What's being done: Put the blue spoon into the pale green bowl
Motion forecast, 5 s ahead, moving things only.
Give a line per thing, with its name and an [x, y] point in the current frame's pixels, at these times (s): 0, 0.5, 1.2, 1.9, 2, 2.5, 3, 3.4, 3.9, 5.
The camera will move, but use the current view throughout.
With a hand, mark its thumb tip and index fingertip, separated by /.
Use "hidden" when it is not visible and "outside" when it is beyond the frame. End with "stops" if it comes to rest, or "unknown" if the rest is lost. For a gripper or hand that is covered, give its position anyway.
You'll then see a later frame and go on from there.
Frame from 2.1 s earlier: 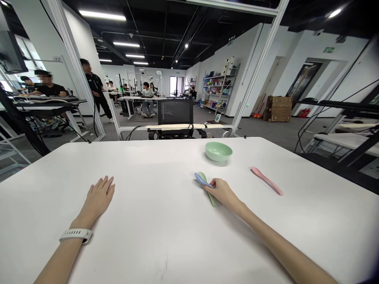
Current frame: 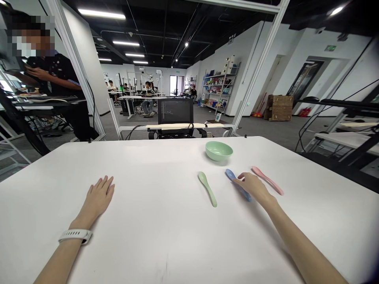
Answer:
blue spoon: [237, 184] [238, 185] [238, 185] [238, 185] [239, 184] [240, 158] [228, 144] [226, 146] [224, 147] [224, 153]
right hand: [235, 179]/[237, 181] [239, 173]/[233, 169] [238, 172]/[233, 169] unknown

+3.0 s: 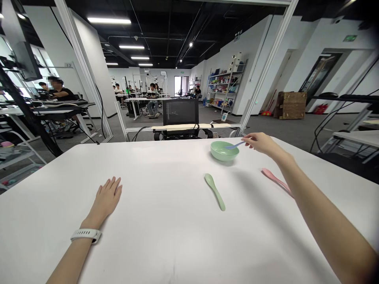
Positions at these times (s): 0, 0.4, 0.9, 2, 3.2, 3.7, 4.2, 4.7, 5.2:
blue spoon: [236, 145] [234, 147] [232, 148] [231, 154] [234, 149] [242, 183] [244, 186] stops
right hand: [243, 139]/[242, 143] [238, 140]/[239, 145] [238, 143]/[236, 146] [241, 178]/[235, 173] [231, 151]/[233, 152] [235, 182]/[242, 191] [243, 173]/[241, 171] [230, 162]/[226, 154] [237, 163]/[235, 152]

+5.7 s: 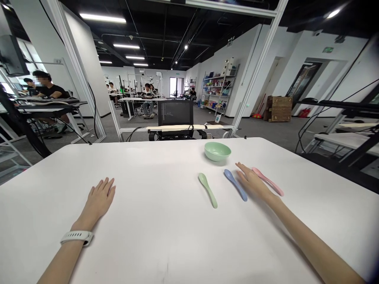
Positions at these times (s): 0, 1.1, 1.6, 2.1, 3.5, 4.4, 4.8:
blue spoon: [236, 185] [236, 185] [236, 185] [236, 185] [233, 181] [217, 150] [222, 155]

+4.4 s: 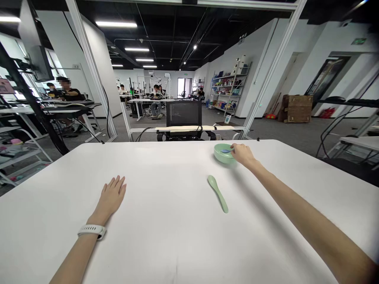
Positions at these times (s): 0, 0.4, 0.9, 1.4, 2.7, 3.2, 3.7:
blue spoon: [227, 151] [233, 157] [233, 157] [235, 157] [251, 188] stops
right hand: [233, 150]/[231, 149] [237, 150]/[234, 147] [246, 185]/[240, 178] [242, 158]/[238, 155] [250, 190]/[247, 183] [242, 187]/[248, 191] [246, 187]/[245, 185]

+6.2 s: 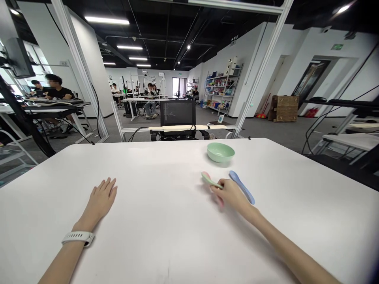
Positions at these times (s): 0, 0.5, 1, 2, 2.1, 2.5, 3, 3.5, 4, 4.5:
pale green spoon: [212, 182] [209, 184] [212, 181] [271, 179] [270, 179] [271, 179] [276, 184] stops
right hand: [214, 187]/[219, 192] [211, 192]/[214, 194] [208, 183]/[217, 192] [275, 182]/[273, 181] [276, 182]/[273, 182] [275, 181]/[272, 183] [221, 187]/[215, 174] [211, 210]/[201, 185] [211, 210]/[202, 185] [212, 207]/[204, 182]

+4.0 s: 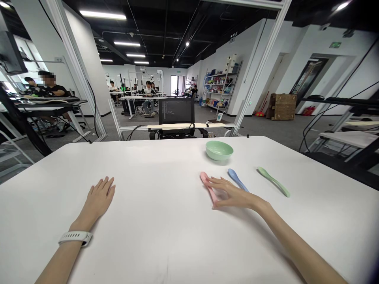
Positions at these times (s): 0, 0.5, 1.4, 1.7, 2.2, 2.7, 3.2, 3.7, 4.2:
right hand: [209, 208]/[200, 183] [210, 205]/[202, 180] [212, 205]/[204, 180] [212, 205]/[205, 180] [212, 205]/[205, 180] [212, 204]/[205, 180] [221, 180]/[215, 169] [241, 173]/[234, 169] [240, 173]/[234, 170]

